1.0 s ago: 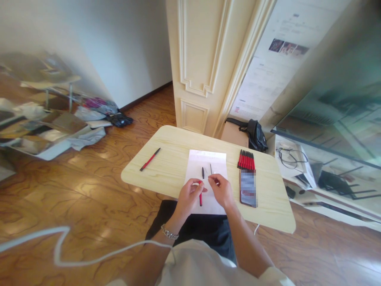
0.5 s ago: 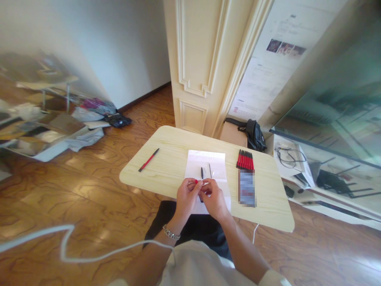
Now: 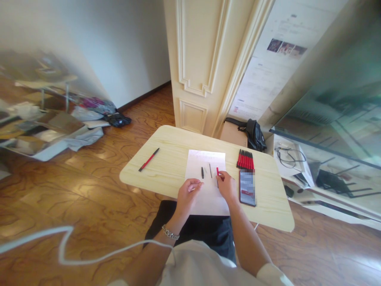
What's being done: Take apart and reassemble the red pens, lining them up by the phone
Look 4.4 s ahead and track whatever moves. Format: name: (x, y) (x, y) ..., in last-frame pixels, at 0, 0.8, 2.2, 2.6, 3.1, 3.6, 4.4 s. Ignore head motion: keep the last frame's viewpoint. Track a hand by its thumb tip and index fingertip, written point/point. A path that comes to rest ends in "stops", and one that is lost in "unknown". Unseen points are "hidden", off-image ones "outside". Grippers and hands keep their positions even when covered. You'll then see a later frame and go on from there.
red pen (barrel): (218, 176) (220, 178) (200, 185) (197, 186) (199, 186) (201, 187) (201, 190)
left hand: (202, 184)/(199, 183) (199, 182)/(199, 184) (205, 183)/(208, 180) (204, 182)/(207, 179) (205, 184)/(207, 180) (208, 187)/(210, 183) (208, 189)/(210, 188)
right hand: (219, 176)/(218, 172) (225, 176)/(223, 179) (205, 185)/(202, 186) (219, 173)/(216, 170) (215, 173)/(214, 174) (212, 180)/(207, 179) (211, 184)/(205, 181)

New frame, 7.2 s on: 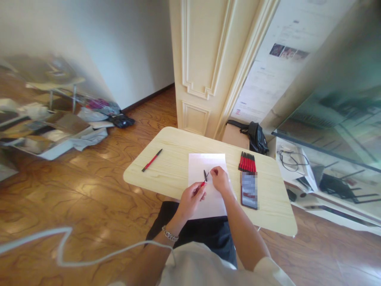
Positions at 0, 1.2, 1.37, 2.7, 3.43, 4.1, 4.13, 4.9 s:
black pen tip section: (205, 174) (205, 174) (205, 174) (217, 168) (217, 168) (209, 180) stops
right hand: (212, 171)/(211, 170) (218, 169)/(216, 168) (218, 169)/(216, 168) (221, 164)/(220, 162) (222, 163)/(221, 162) (213, 175)/(211, 173) stops

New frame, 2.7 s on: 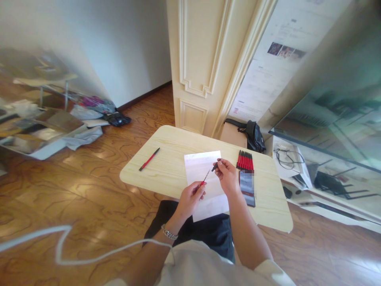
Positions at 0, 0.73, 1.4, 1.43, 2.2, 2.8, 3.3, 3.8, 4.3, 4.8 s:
red pen (barrel): (199, 188) (200, 188) (202, 188) (202, 188) (203, 187) (204, 187) (204, 186) (205, 186) (205, 186) (208, 190)
black pen tip section: (215, 167) (215, 167) (208, 180) (208, 180) (209, 180) (211, 177) (209, 177) (210, 177) (209, 177) (209, 173)
left hand: (205, 187)/(207, 185) (206, 188)/(208, 186) (206, 188)/(210, 189) (206, 188)/(210, 190) (208, 188)/(209, 189) (208, 188)/(209, 189) (208, 188)/(209, 189) stops
right hand: (220, 163)/(218, 161) (221, 163)/(220, 161) (211, 174)/(209, 172) (211, 174)/(209, 172) (212, 175)/(208, 173) (208, 178)/(211, 179) (210, 176)/(207, 174) (207, 179)/(209, 179) (207, 179)/(208, 180) (210, 183)/(205, 181)

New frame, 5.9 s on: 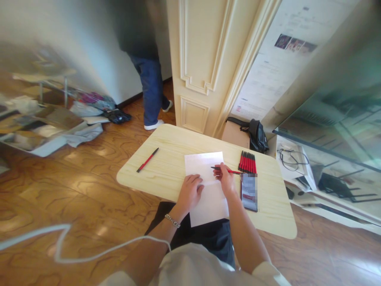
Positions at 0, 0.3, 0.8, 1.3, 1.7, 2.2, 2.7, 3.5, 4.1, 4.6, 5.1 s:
red pen (barrel): (228, 171) (232, 169) (234, 172) (238, 172) (240, 172) (240, 172) (238, 164) (227, 164) (232, 163) (239, 176) (235, 182)
black pen tip section: (214, 168) (219, 171) (223, 180) (226, 180) (228, 180) (230, 178) (226, 166) (218, 162) (222, 170) (228, 185) (223, 186)
left hand: (202, 185)/(204, 181) (202, 186)/(204, 182) (202, 185)/(204, 182) (202, 186)/(205, 182) (201, 187)/(204, 183) (201, 188)/(203, 184) (209, 175)/(211, 167) (209, 175)/(210, 166) (208, 175)/(210, 166) (209, 176)/(210, 169) (223, 190)/(222, 187)
right hand: (223, 164)/(216, 167) (231, 160)/(225, 162) (248, 162)/(238, 172) (255, 163)/(239, 170) (255, 163)/(242, 171) (247, 159)/(239, 166) (248, 158)/(231, 160) (219, 162)/(219, 163) (227, 159)/(225, 159) (251, 165)/(239, 174) (247, 176)/(244, 175)

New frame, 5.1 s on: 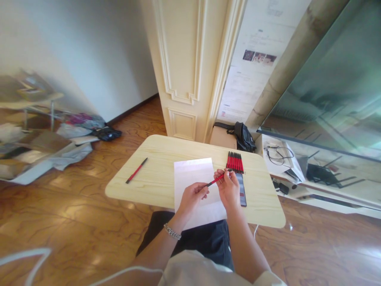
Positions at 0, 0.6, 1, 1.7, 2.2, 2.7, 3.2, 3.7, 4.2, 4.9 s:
red pen (barrel): (217, 179) (235, 186) (253, 164) (247, 163) (243, 162) stops
red pen: (137, 170) (137, 170) (137, 170) (137, 170) (137, 170) (137, 170) (133, 165) (148, 171) (189, 184) (190, 187)
black pen tip section: (208, 185) (227, 175) (251, 158) (245, 158) (242, 156) hidden hidden hidden hidden hidden
white paper sheet: (198, 191) (198, 191) (198, 191) (198, 191) (198, 191) (198, 191) (196, 192) (193, 187) stops
black pen tip section: (145, 161) (145, 161) (145, 161) (145, 161) (145, 161) (145, 161) (145, 166) (155, 163) (192, 176) (193, 176)
left hand: (208, 188)/(209, 186) (229, 178)/(229, 178) (216, 180)/(216, 178) (197, 189)/(196, 186) (194, 188)/(193, 186) (152, 180)/(151, 178) (131, 171)/(129, 163) (151, 171)/(151, 170) (192, 184)/(193, 184) (179, 193)/(179, 195)
right hand: (228, 172)/(226, 171) (241, 194)/(239, 190) (256, 170)/(251, 171) (248, 168)/(247, 169) (245, 168)/(243, 168) (244, 167)/(245, 167) (208, 192)/(208, 184) (203, 189)/(205, 182) (202, 189)/(205, 182) (192, 178)/(197, 181)

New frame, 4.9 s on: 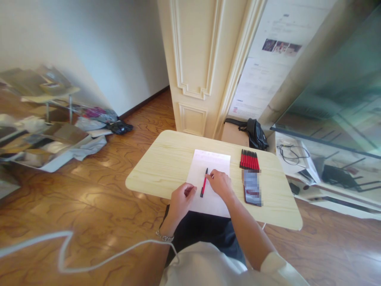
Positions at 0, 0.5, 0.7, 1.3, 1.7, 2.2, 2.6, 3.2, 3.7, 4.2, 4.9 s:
red pen: (204, 183) (208, 183) (206, 185) (208, 186) (209, 191) (209, 189) (208, 190) (206, 189) (202, 191) (188, 193) (190, 193)
black pen tip section: (207, 172) (207, 170) (208, 169) (212, 176) (212, 179) (212, 177) (211, 178) (212, 177) (211, 173) (205, 171) (205, 170)
left hand: (196, 188)/(196, 190) (198, 187)/(198, 187) (203, 183)/(207, 184) (214, 185)/(214, 191) (213, 187)/(216, 190) (212, 187)/(215, 190) (212, 186)/(215, 187) (212, 186)/(213, 184) (208, 187)/(211, 186) (195, 189)/(198, 187) (197, 190)/(200, 188)
right hand: (207, 175)/(211, 177) (207, 171)/(209, 177) (209, 172)/(205, 177) (215, 172)/(209, 176) (215, 174)/(212, 177) (215, 173)/(211, 174) (213, 175)/(211, 175) (214, 175)/(210, 174) (215, 167)/(212, 165) (203, 169)/(204, 170) (203, 170)/(205, 172)

